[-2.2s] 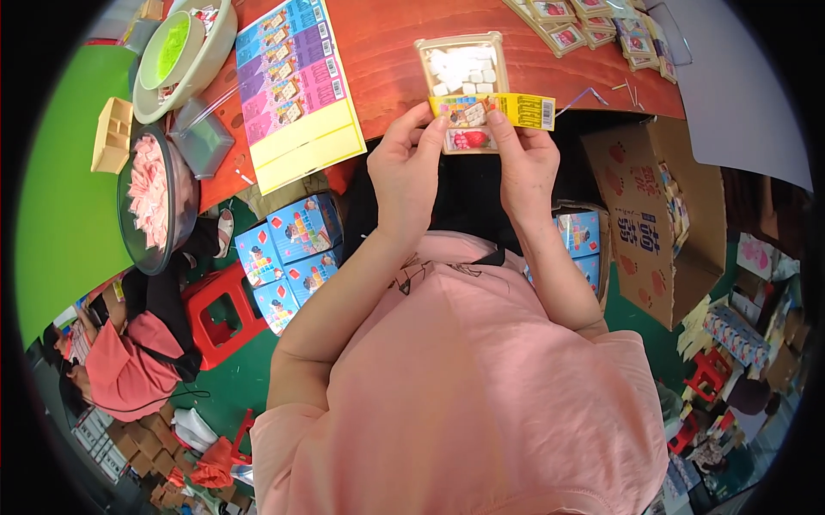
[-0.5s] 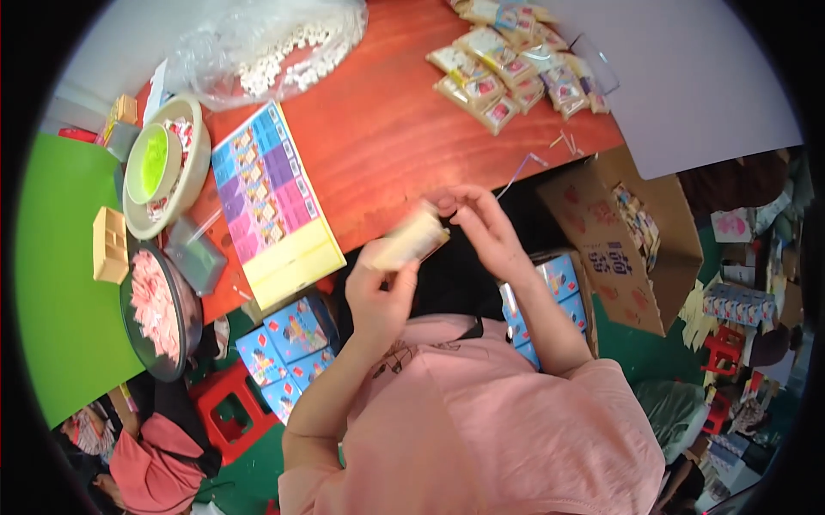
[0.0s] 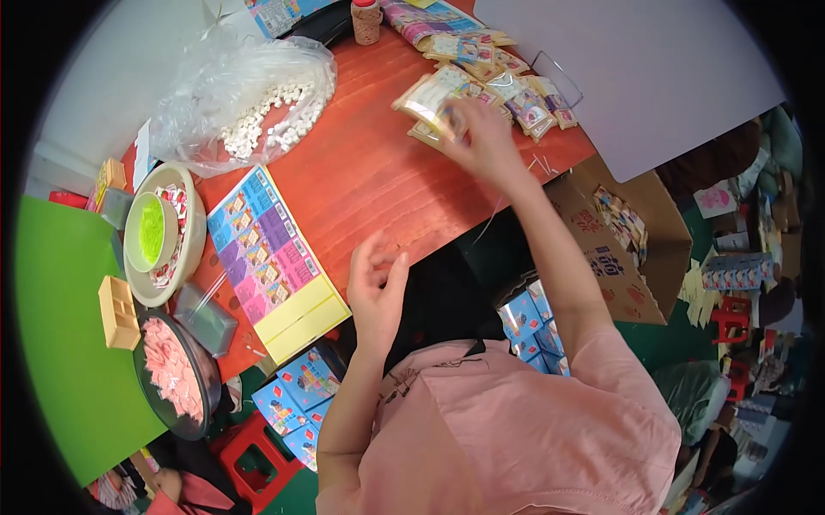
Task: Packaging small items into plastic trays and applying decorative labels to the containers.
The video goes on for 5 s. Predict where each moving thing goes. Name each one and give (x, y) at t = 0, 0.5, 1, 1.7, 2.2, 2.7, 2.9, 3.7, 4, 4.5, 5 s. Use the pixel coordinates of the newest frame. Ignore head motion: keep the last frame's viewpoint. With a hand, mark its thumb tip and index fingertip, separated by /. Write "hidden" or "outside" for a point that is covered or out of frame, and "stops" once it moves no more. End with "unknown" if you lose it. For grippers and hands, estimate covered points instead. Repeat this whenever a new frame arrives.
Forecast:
filled beige candy tray with clear lid: (436, 103) (444, 98) (469, 87) stops
yellow label strip: (440, 118) hidden hidden hidden (478, 82) stops
colorful label sheet: (273, 261) (273, 261) (291, 263) (281, 154) (252, 29) (258, 57) (281, 47) (264, 51) stops
left hand: (398, 255)/(388, 239) (278, 360)/(266, 361) (306, 343)/(306, 339) (250, 176)/(248, 158) (235, 29)/(229, 25) (232, 52)/(190, 80) (243, 47)/(230, 57) (351, 280)/(333, 268) (362, 273)/(343, 266) (193, 343)/(178, 344) (124, 322)/(105, 336)
right hand: (443, 144)/(446, 104) (420, 139)/(433, 102) (360, 302)/(322, 301) (384, 248)/(361, 221) (378, 240)/(373, 213) (370, 248)/(364, 222) (379, 242)/(374, 218) (428, 118)/(434, 87) (427, 132)/(422, 105) (324, 231)/(312, 220) (297, 293)/(282, 284)

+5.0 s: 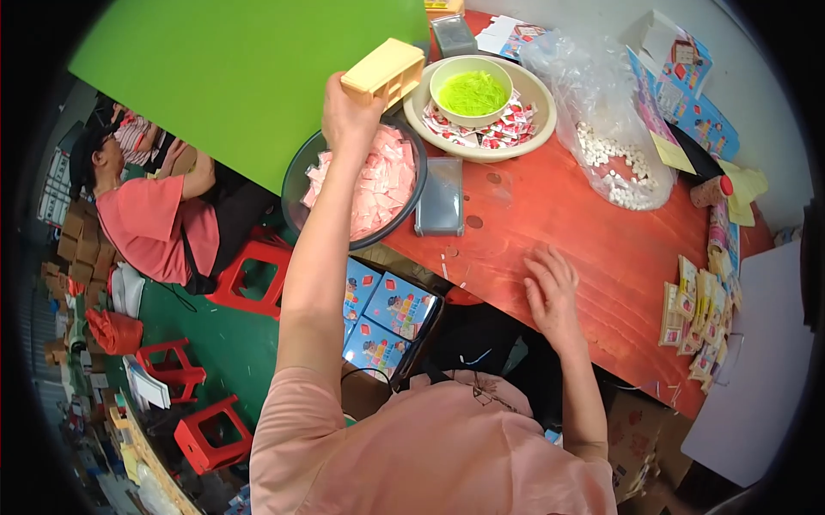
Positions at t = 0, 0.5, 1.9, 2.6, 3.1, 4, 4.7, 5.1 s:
stack of beige plastic trays: (384, 73) (578, 272) (603, 217) (590, 215) (582, 201) (547, 198) (529, 203) (515, 215)
beige compartment tray: hidden hidden hidden hidden (630, 222) (634, 251) stops
beige compartment tray: hidden hidden hidden hidden hidden (605, 222) (606, 239) (606, 239)
left hand: (384, 97)/(351, 77) (576, 315)/(549, 281) (608, 236)/(602, 195) (598, 219)/(598, 199) (594, 209)/(592, 185) (558, 202)/(555, 183) (544, 210)/(538, 183) (529, 220)/(518, 192)
right hand: (532, 281)/(532, 263) (591, 284)/(588, 284) (620, 247)/(617, 248) (634, 262)/(640, 261) (621, 249)/(621, 256) (595, 234)/(597, 244) (560, 231)/(563, 239) (567, 219)/(574, 225)

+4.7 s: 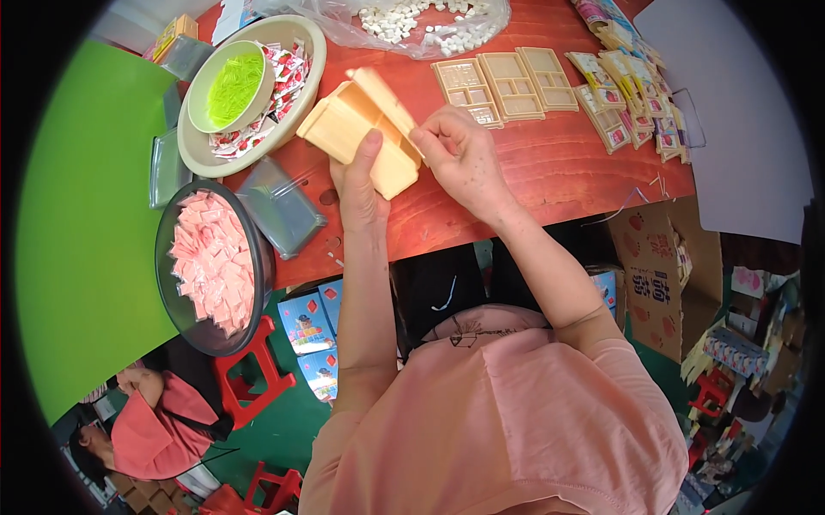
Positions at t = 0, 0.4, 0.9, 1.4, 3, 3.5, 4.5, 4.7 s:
stack of beige plastic trays: (360, 138) (355, 163) (358, 193) (358, 233) (347, 290) (409, 234) (459, 214) (489, 213)
beige compartment tray: (385, 106) (407, 93) (416, 96) stops
beige compartment tray: hidden hidden (379, 155) (383, 122) (359, 115) stops
left hand: (375, 134)/(353, 111) (369, 160)/(342, 137) (373, 182)/(348, 156) (371, 230)/(351, 205) (360, 302)/(338, 267) (433, 243)/(399, 206) (487, 213)/(457, 180) (517, 214)/(488, 177)
right hand: (410, 139)/(422, 143) (413, 115)/(426, 115) (411, 180)/(420, 183) (386, 161)/(401, 155) (400, 217)/(414, 214) (451, 264)/(457, 257) (506, 246)/(506, 241) (537, 239)/(541, 236)

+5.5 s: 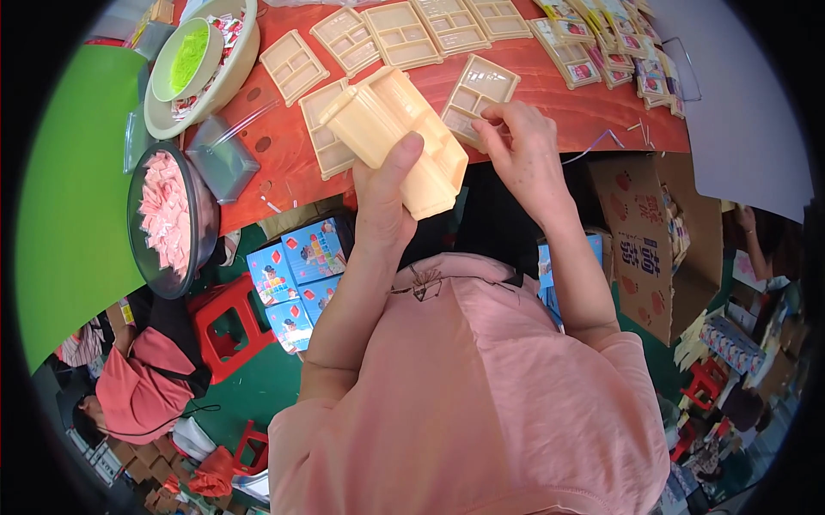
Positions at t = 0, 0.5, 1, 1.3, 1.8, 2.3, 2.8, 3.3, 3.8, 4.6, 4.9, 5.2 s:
stack of beige plastic trays: (394, 139) (363, 154) (388, 129) (401, 132) (402, 135) (434, 116) (463, 118) (420, 173) (375, 191) (322, 150) (277, 168) (155, 201)
beige compartment tray: (480, 100) (443, 103) stops
beige compartment tray: hidden hidden hidden hidden hidden hidden (570, 102) (550, 96) (538, 77) (541, 83) stops
left hand: (413, 137)/(399, 108) (374, 150)/(364, 126) (421, 133)/(393, 100) (433, 133)/(403, 100) (430, 135)/(404, 103) (475, 122)/(443, 88) (502, 117)/(471, 83) (446, 182)/(425, 145) (384, 207)/(375, 163) (306, 150)/(316, 124) (225, 178)/(258, 151) (127, 215)/(139, 200)
right hand: (478, 125)/(490, 114) (493, 154)/(492, 145) (438, 173)/(445, 163) (464, 159)/(471, 159) (489, 131)/(503, 131) (490, 162)/(495, 158) (586, 145)/(592, 150) (544, 128)/(554, 134) (512, 90)/(521, 88) (358, 57)/(368, 45) (341, 62)/(346, 54) (360, 66)/(364, 61)

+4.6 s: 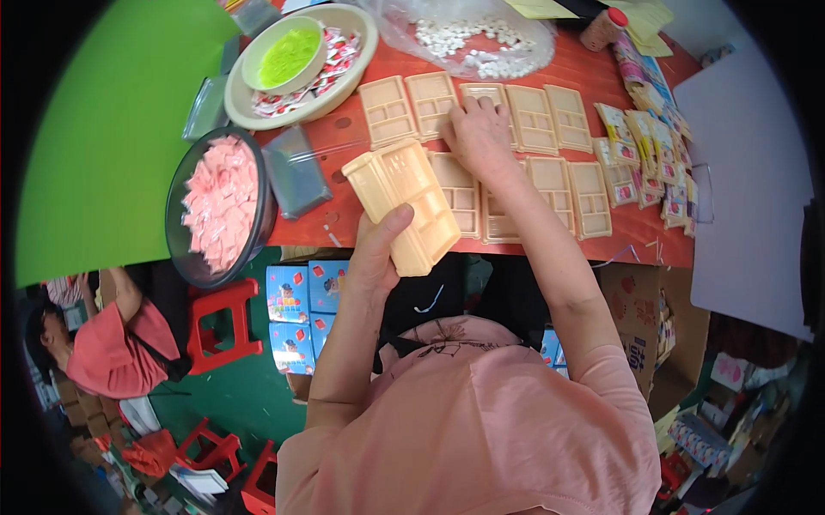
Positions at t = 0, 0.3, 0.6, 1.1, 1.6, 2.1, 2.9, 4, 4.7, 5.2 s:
stack of beige plastic trays: (402, 206) (360, 208) (212, 182) (225, 119) (232, 100) stops
handful of white candy pieces: hidden hidden hidden hidden hidden (434, 34) (517, 51) (540, 106) stops
left hand: (404, 208)/(405, 181) (318, 202)/(350, 187) (182, 184)/(197, 174) (193, 119)/(209, 115) (218, 93)/(203, 89) (404, 130)/(402, 121) (480, 107)/(482, 97) (524, 118)/(526, 104) (518, 103)/(520, 98) (518, 109)/(522, 101)
right hand: (449, 128)/(460, 120) (443, 133)/(447, 126) (464, 147)/(467, 143) (465, 153)/(466, 149) (498, 65)/(503, 64) (444, 43)/(439, 31) (506, 42)/(498, 38) (546, 89)/(536, 88) (544, 129)/(549, 126) (554, 87)/(544, 81)

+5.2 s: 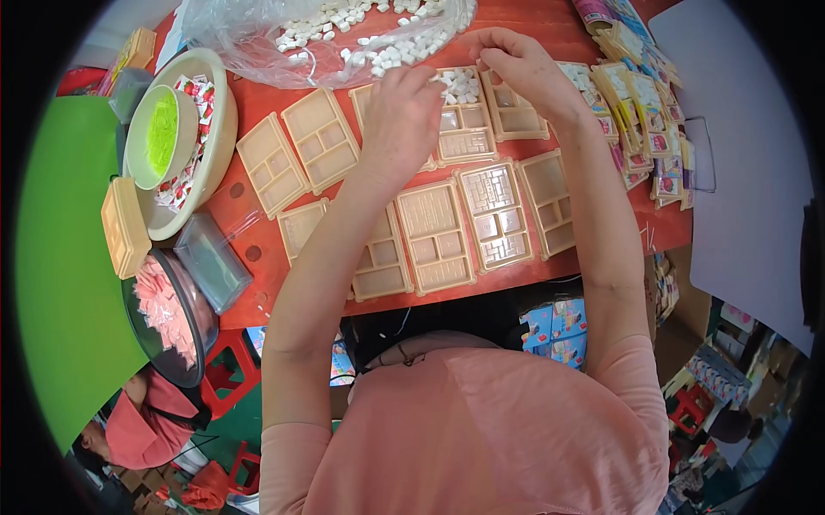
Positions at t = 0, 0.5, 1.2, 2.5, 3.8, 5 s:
handful of white candy pieces: hidden hidden hidden (383, 36) (501, 69) (501, 69)
left hand: (433, 100)/(436, 86) (397, 72)/(399, 66) (450, 61)/(447, 60) (365, 89)/(368, 75) (367, 70)/(366, 61) (377, 80)/(373, 77)
right hand: (476, 56)/(462, 49) (464, 72)/(451, 63) (497, 54)/(490, 49) (390, 53)/(380, 34) (477, 16)/(468, 11) (417, 13)/(412, 8)

